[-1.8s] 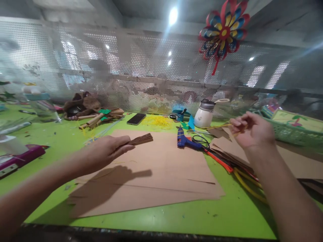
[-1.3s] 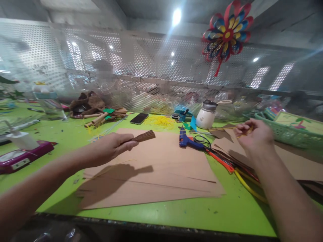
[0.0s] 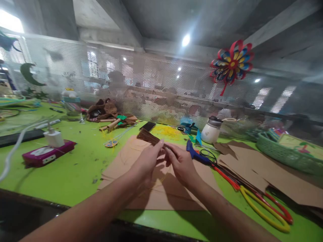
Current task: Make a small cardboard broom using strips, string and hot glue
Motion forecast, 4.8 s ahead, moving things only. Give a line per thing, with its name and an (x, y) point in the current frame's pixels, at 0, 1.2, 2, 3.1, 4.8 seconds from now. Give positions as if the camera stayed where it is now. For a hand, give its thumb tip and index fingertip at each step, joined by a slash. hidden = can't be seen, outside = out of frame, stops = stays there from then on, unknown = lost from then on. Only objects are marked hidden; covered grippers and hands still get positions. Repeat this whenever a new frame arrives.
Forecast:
bundle of brown cardboard strips: (155, 141) (163, 159) (163, 159) (161, 159) (159, 166)
yellow string: (164, 168) (190, 165) (183, 169) (179, 170) (180, 171)
left hand: (165, 144)/(166, 154) (167, 162)/(163, 167) (171, 163)/(165, 168) (166, 163)/(162, 169) (163, 169)/(161, 173)
right hand: (165, 150)/(160, 149) (205, 164)/(201, 166) (227, 168)/(224, 170) (198, 191)/(198, 195) (208, 138)/(206, 138)

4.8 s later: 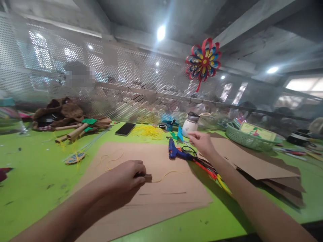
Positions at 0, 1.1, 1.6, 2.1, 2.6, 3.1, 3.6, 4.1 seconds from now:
bundle of brown cardboard strips: (140, 177) (140, 177) (139, 179) (139, 179) (139, 175) (130, 182) stops
yellow string: (164, 176) (161, 177) (155, 180) (157, 179) (158, 178) stops
blue hot glue gun: (176, 151) (183, 158) (173, 165) (170, 166) (173, 162) stops
left hand: (145, 179)/(143, 184) (145, 178)/(144, 183) (141, 181)/(141, 186) (138, 182)/(138, 183) (141, 174)/(140, 179) (144, 174)/(142, 187) stops
right hand: (189, 136)/(187, 136) (186, 161)/(183, 171) (174, 168)/(177, 179) (170, 168)/(174, 182) (175, 164)/(177, 177) (175, 168)/(179, 178) (177, 166)/(183, 178) (176, 165)/(184, 177)

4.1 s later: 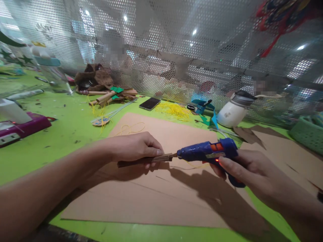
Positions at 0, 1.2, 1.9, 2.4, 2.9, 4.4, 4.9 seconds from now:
yellow string: (183, 168) (185, 170) (185, 170) (189, 169) (188, 169) (188, 166) (190, 164)
blue hot glue gun: (212, 153) (213, 153) (213, 152) (215, 150) (216, 151) (215, 148) (217, 147)
left hand: (165, 156)/(161, 171) (166, 156)/(162, 171) (165, 156)/(162, 170) (165, 155)/(162, 170) (167, 154)/(162, 168) (168, 154)/(162, 161) (170, 155)/(166, 159)
right hand: (217, 159)/(224, 179) (219, 162)/(218, 176) (221, 160)/(217, 175) (221, 157)/(218, 173) (222, 160)/(223, 177) (224, 157)/(225, 176) (223, 154)/(226, 175)

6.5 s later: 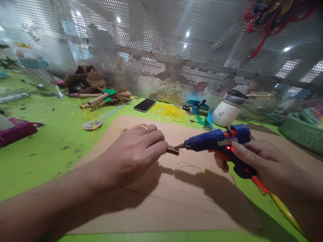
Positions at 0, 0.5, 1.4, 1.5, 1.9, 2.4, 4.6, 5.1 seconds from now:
blue hot glue gun: (222, 141) (226, 139) (227, 137) (228, 139) (227, 138) (231, 139) (223, 138) (229, 139)
right hand: (230, 148)/(222, 163) (235, 145)/(226, 164) (238, 145)/(233, 166) (237, 147)/(226, 164) (234, 148)/(222, 160) (238, 150)/(243, 171) (232, 146)/(230, 168) (236, 149)/(229, 167)

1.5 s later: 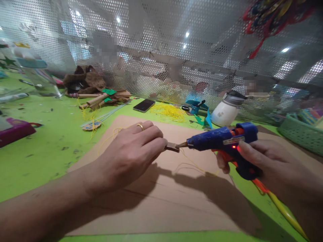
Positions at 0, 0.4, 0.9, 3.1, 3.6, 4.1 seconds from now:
right hand: (236, 147)/(225, 165) (233, 148)/(222, 161) (237, 151)/(242, 172) (231, 146)/(229, 168) (235, 149)/(228, 168) (230, 149)/(231, 171)

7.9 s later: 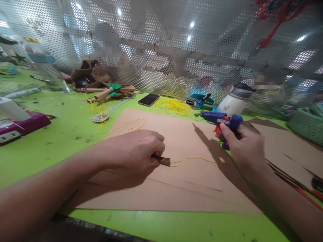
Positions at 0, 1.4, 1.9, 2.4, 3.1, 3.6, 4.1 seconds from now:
bundle of brown cardboard strips: (158, 159) (157, 158) (156, 157) (141, 159) (141, 159) (141, 159) (155, 156)
blue hot glue gun: (224, 122) (221, 122) (216, 123) (196, 131) (194, 136) (195, 135) (193, 132)
left hand: (154, 158)/(151, 165) (156, 163)/(155, 161) (161, 163)/(156, 156) (163, 136)/(154, 139) (158, 131)/(154, 137) (162, 150)/(161, 148) (162, 158)/(157, 153)
right hand: (221, 126)/(220, 125) (220, 127)/(219, 125) (217, 129)/(217, 127) (203, 137)/(198, 129) (207, 140)/(205, 134) (206, 139)/(205, 134) (199, 145)/(197, 150)

